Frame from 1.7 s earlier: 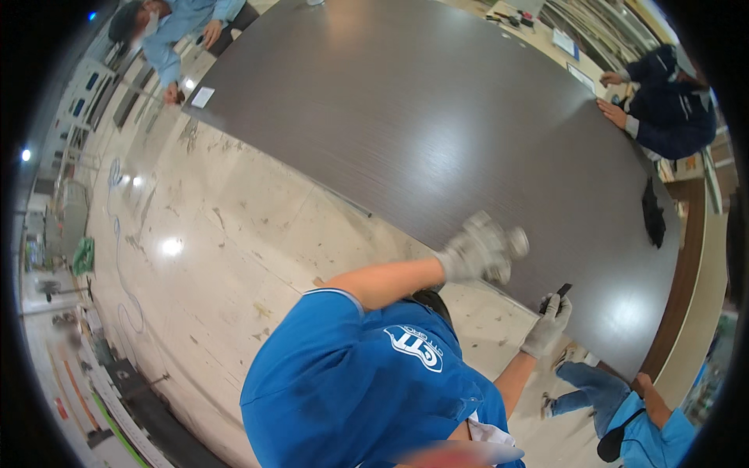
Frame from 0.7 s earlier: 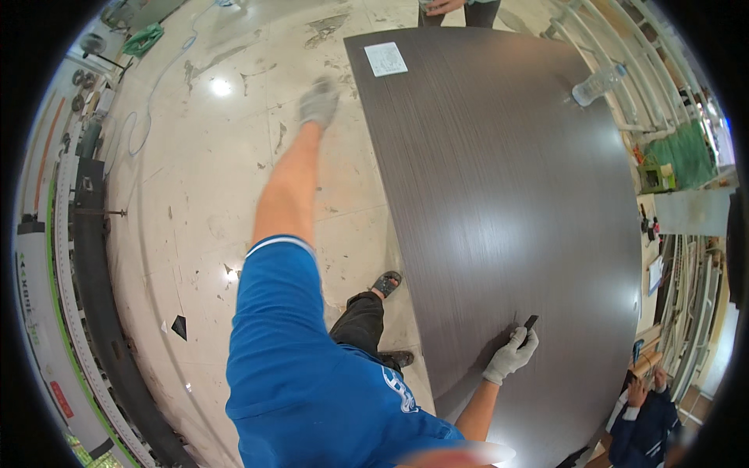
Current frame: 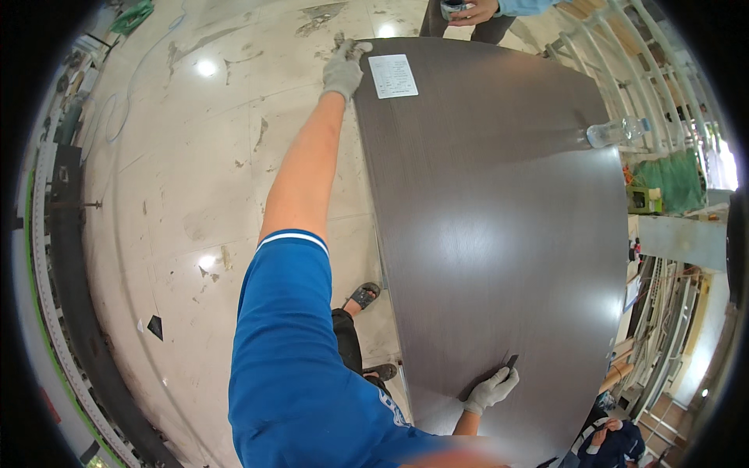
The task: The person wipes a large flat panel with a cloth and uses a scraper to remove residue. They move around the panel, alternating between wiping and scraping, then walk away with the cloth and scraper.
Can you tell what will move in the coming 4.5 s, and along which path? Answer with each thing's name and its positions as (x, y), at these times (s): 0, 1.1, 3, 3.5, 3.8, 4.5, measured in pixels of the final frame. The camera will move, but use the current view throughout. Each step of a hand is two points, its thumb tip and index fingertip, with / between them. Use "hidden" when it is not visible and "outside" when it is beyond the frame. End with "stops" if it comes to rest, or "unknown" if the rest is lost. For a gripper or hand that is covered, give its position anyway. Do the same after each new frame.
stained white cloth: (353, 51) (364, 184) (445, 383) (450, 459) outside (484, 452)
small black scraper: (510, 364) (510, 361) outside outside outside outside
left hand: (361, 51)/(349, 45) (358, 135)/(375, 148) (428, 392)/(443, 387) (433, 459)/(441, 467) outside (476, 455)/(485, 448)
right hand: (508, 370)/(510, 368) (508, 368)/(513, 366) outside outside outside outside

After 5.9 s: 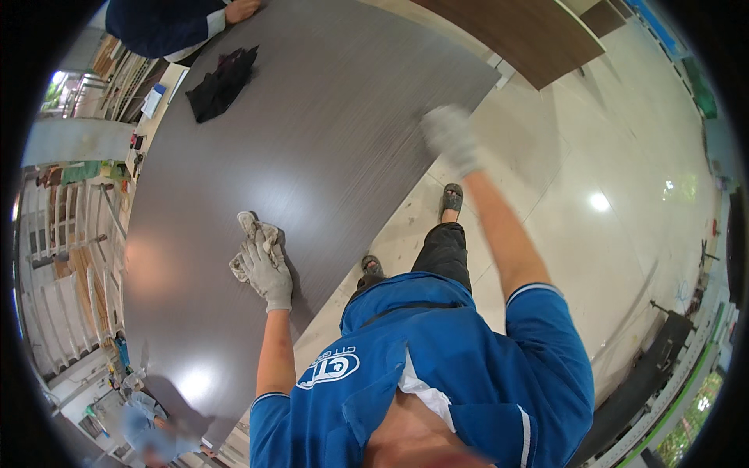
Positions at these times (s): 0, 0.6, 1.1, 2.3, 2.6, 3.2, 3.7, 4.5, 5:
stained white cloth: (256, 243) (330, 131) (333, 128) (337, 119) (339, 118) (394, 50) (356, 121) (339, 124) (466, 78)
small black scraper: hidden (519, 71) hidden (464, 92) (491, 75) (534, 52) (531, 66) (525, 88) (522, 89)
left hand: (276, 247)/(258, 232) (352, 138)/(332, 121) (357, 137)/(336, 118) (363, 133)/(346, 110) (365, 132)/(349, 109) (422, 71)/(412, 55) (366, 137)/(356, 123) (365, 135)/(345, 118) (473, 101)/(481, 83)
right hand: (434, 132)/(435, 131) (504, 87)/(503, 81) (431, 201)/(407, 187) (491, 91)/(477, 75) (508, 79)/(499, 63) (537, 61)/(532, 50) (452, 117)/(448, 116) (526, 91)/(525, 91) (523, 94)/(521, 95)

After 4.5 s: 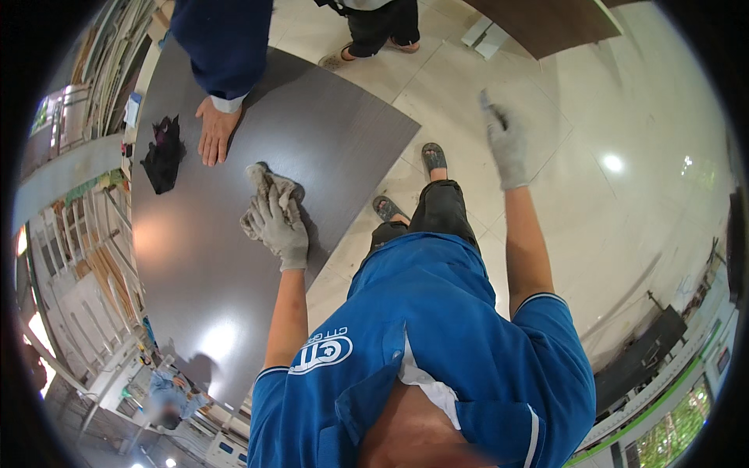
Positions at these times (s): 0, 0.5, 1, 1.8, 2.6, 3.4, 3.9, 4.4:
stained white cloth: (270, 194) (394, 123) (295, 181) (302, 176) (255, 257) (255, 254) (314, 175) (254, 141)
small black scraper: (489, 105) (477, 116) (448, 112) hidden hidden hidden (524, 77) (579, 62)
left hand: (296, 199)/(275, 184) (402, 151)/(412, 127) (311, 195)/(293, 179) (318, 193)/(301, 176) (268, 256)/(252, 250) (272, 252)/(255, 247) (335, 189)/(332, 180) (274, 144)/(280, 142)
right hand: (488, 112)/(490, 108) (475, 127)/(476, 123) (439, 138)/(441, 127) (405, 174)/(404, 168) (404, 193)/(397, 180) (437, 135)/(440, 125) (522, 84)/(529, 82) (576, 61)/(576, 64)

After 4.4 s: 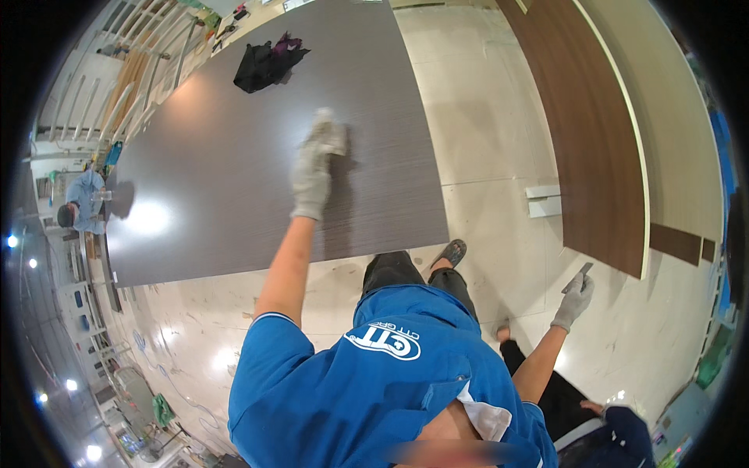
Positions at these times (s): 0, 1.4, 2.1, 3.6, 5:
stained white cloth: (326, 132) (314, 167) (336, 209) (333, 215) (386, 190)
small black scraper: (580, 274) (430, 152) hidden (418, 123) (523, 133)
left hand: (337, 149)/(341, 150) (335, 169)/(318, 166) (356, 205)/(338, 200) (349, 201)/(331, 196) (409, 192)/(398, 184)
right hand: (578, 272)/(578, 273) (432, 118)/(416, 114) (457, 181)/(451, 176) (454, 176)/(441, 168) (526, 136)/(522, 139)

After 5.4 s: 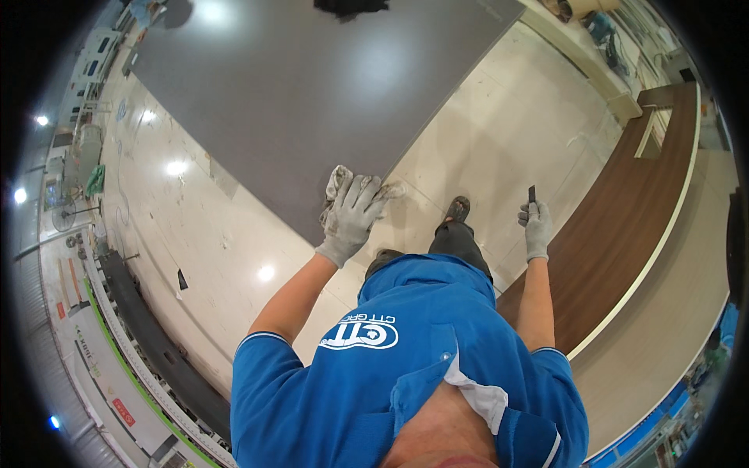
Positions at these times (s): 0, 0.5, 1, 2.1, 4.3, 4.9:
stained white cloth: (357, 190) (430, 85) (431, 4) (426, 19) (425, 8) (481, 47)
small black scraper: (531, 197) (545, 142) (565, 105) hidden outside (471, 8)
black and purple rag: (350, 7) (350, 7) (350, 7) (350, 7) (436, 22) (486, 85)
thin silver metal blade: (489, 9) (489, 9) (489, 9) hidden outside outside
left hand: (377, 213)/(386, 193) (435, 102)/(441, 80) (480, 25)/(487, 14) (424, 36)/(409, 18) (427, 18)/(426, 12) (483, 36)/(478, 41)
right hand: (532, 203)/(527, 201) (545, 148)/(540, 147) (566, 110)/(562, 109) (489, 50)/(488, 50) outside/(503, 2) (465, 16)/(462, 22)

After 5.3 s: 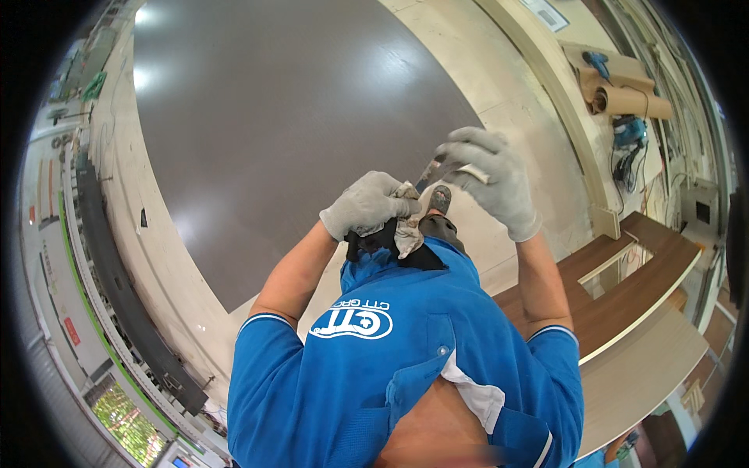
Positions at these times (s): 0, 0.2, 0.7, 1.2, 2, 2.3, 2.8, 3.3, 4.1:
stained white cloth: (406, 222) (418, 227) (439, 236) (374, 198) (353, 208) (351, 211) (352, 212) (338, 217) (255, 280)
small black scraper: (442, 156) (452, 196) (554, 156) (522, 144) (466, 128) (473, 137) (465, 152) (456, 164) (445, 165)
black and purple rag: (389, 246) (395, 244) (414, 248) (396, 222) (375, 229) (372, 231) (372, 231) (361, 234) (272, 293)
thin silver metal blade: (428, 175) (437, 200) (469, 203) (370, 137) (339, 146) (333, 153) (334, 153) (312, 164) (227, 246)
left hand: (416, 208)/(409, 212) (424, 212)/(410, 214) (449, 220)/(440, 223) (363, 174)/(362, 189) (335, 182)/(337, 197) (332, 187)/(336, 202) (333, 189)/(336, 202) (312, 197)/(322, 206) (234, 270)/(244, 274)
right hand: (451, 172)/(446, 153) (455, 193)/(450, 186) (553, 157)/(560, 152) (472, 175)/(469, 156) (489, 137)/(467, 127) (495, 149)/(473, 139) (489, 164)/(467, 154) (468, 177)/(459, 151) (425, 194)/(423, 186)

